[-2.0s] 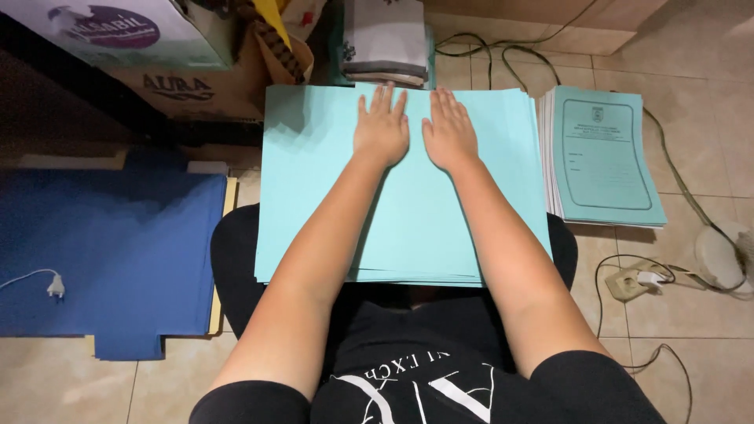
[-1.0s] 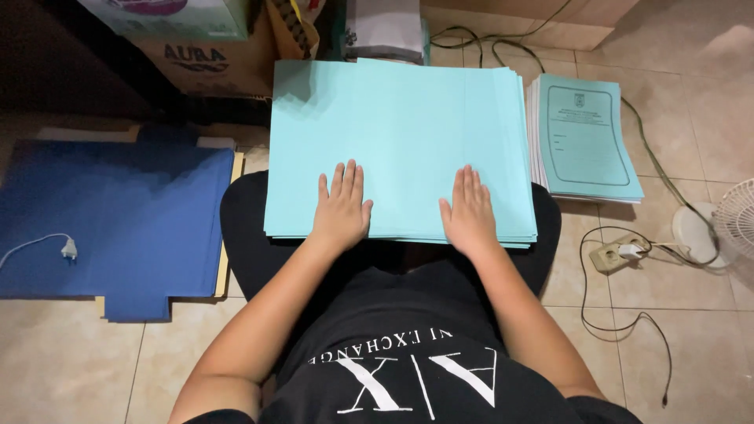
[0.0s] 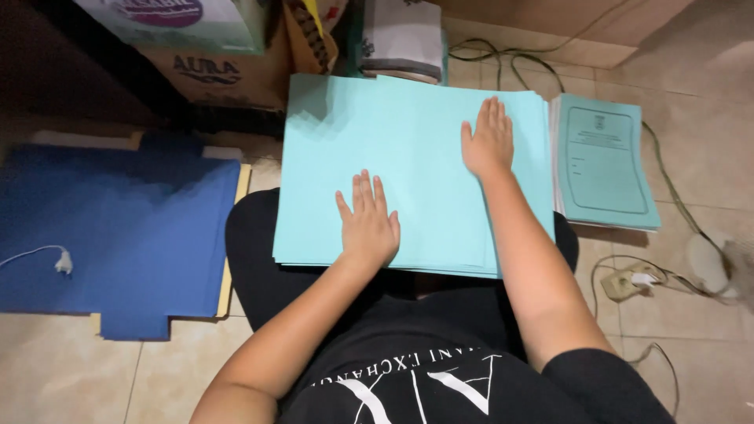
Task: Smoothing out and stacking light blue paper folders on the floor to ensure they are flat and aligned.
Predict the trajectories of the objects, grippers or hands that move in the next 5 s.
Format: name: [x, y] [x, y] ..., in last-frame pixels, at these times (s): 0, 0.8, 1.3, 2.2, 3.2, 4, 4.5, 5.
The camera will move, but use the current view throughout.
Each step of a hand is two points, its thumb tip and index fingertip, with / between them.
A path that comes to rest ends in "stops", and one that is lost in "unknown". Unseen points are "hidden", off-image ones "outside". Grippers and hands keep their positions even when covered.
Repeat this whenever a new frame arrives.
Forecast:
light blue printed paper folder: [426, 174] [426, 174] [426, 174] [429, 162] [466, 211] [618, 160] [609, 160] [611, 161]
left hand: [394, 214]/[375, 180] [420, 124]/[399, 101] [418, 209]/[414, 178] [417, 233]/[406, 202] [447, 239]/[435, 226] [484, 230]/[485, 201] stops
right hand: [463, 125]/[485, 105] [460, 189]/[486, 165] [453, 203]/[477, 183] [477, 207]/[475, 203] [508, 273]/[504, 266] [612, 208]/[623, 213] [605, 212]/[605, 218] [618, 213]/[613, 220]

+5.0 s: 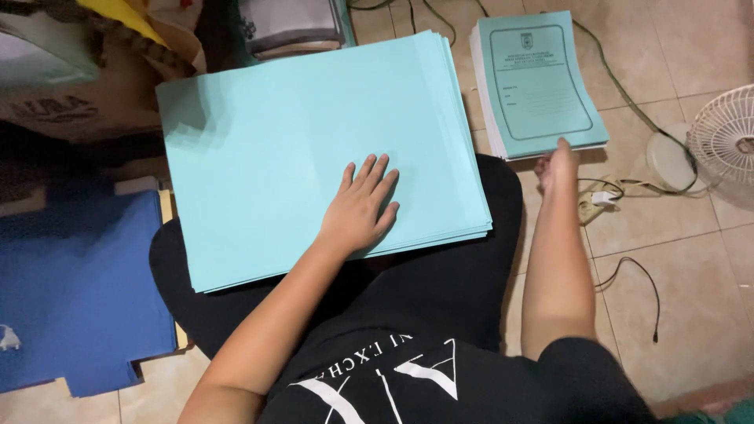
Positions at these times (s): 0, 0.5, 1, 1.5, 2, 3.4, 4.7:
light blue paper folder: [320, 159] [320, 159] [320, 159] [319, 164] [297, 173] [281, 186] [269, 189]
left hand: [397, 205]/[396, 171] [394, 209]/[393, 175] [394, 210]/[393, 177] [389, 209]/[390, 182] [362, 221]/[362, 194] [377, 167]/[367, 130] [372, 165]/[361, 129]
right hand: [559, 137]/[557, 145] [465, 203]/[481, 184] [471, 200]/[477, 195] [461, 201]/[464, 201] [444, 222]/[435, 179] [396, 186]/[391, 154] [362, 97]/[355, 69]

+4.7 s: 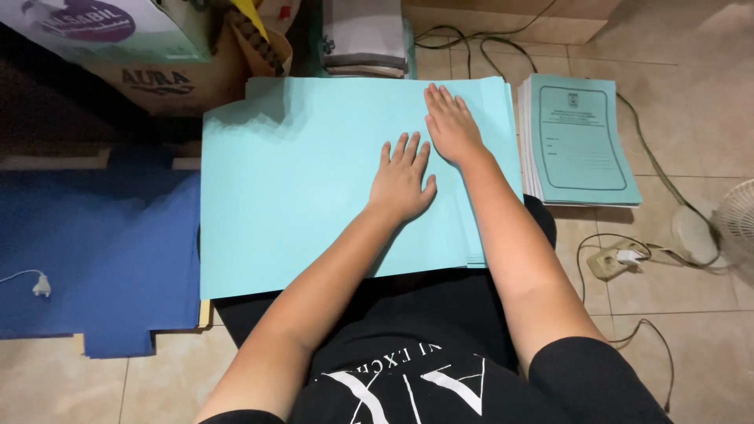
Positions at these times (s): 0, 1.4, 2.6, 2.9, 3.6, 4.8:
left hand: [433, 178]/[426, 145] [435, 174]/[426, 142] [437, 174]/[429, 144] [433, 173]/[425, 142] [437, 157]/[436, 128] [435, 167]/[427, 134]
right hand: [429, 117]/[427, 92] [445, 171]/[441, 145] [460, 187]/[443, 158] [446, 138]/[429, 111] [460, 226]/[451, 197] [452, 193]/[447, 166]

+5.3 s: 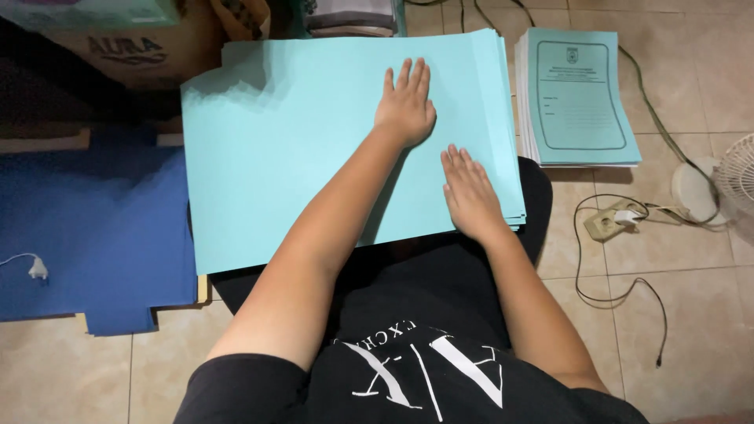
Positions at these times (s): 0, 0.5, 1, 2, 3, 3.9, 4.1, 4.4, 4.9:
left hand: [427, 105]/[420, 69] [422, 142]/[416, 110] [424, 91]/[419, 61] [423, 132]/[414, 99] [421, 95]/[415, 68] [424, 128]/[415, 96] [424, 116]/[409, 83] [438, 126]/[426, 97] [430, 100]/[419, 69]
right hand: [448, 185]/[446, 153] [431, 127]/[426, 102] [451, 186]/[447, 158] [431, 91]/[414, 64] [452, 210]/[445, 180] [437, 116]/[430, 90] [450, 179]/[444, 151] stops

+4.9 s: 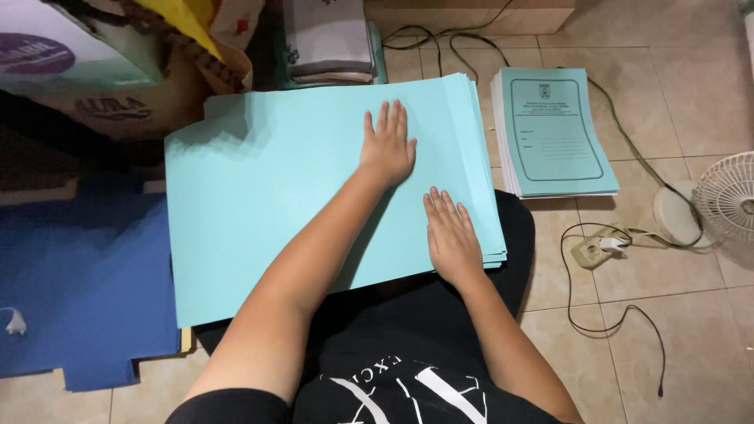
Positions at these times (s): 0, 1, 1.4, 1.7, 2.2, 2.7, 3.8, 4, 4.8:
light blue paper folder: [302, 203] [343, 194] [389, 199] [368, 190] [358, 183] stops
left hand: [413, 141]/[402, 112] [375, 209]/[386, 188] [345, 176]/[367, 173] [315, 188]/[315, 190] [311, 191]/[297, 156] [402, 175]/[396, 145] [387, 162]/[381, 135] [385, 160]/[378, 134] [381, 159]/[372, 132]
right hand: [432, 223]/[426, 195] [494, 199]/[496, 194] [422, 235]/[421, 240] [394, 259]/[401, 223] [394, 275]/[402, 209] [402, 196]/[407, 165] [389, 122]/[391, 96] [399, 171]/[403, 143] [380, 108]/[384, 83]

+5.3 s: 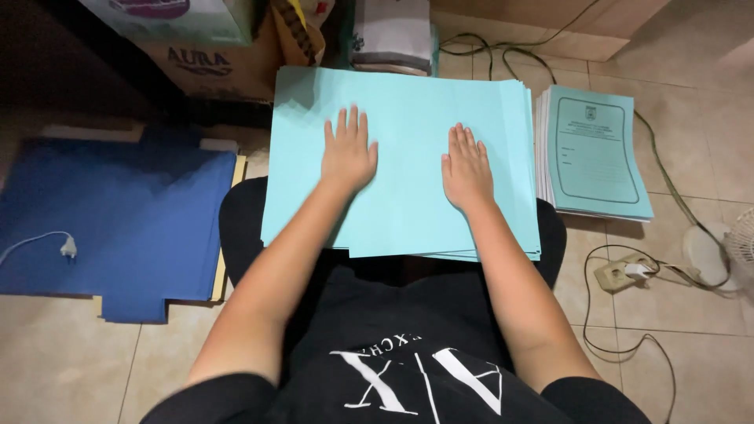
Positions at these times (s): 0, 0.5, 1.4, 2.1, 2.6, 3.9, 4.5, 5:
left hand: [375, 142]/[362, 114] [368, 155]/[348, 128] [384, 116]/[359, 93] [385, 116]/[358, 90] [381, 116]/[363, 89] [379, 321]/[364, 305] [371, 264]/[363, 266] [399, 174]/[381, 147]
right hand: [447, 154]/[454, 130] [444, 154]/[451, 129] [428, 128]/[442, 106] [431, 138]/[445, 109] [400, 103]/[403, 78] [427, 209]/[442, 178] stops

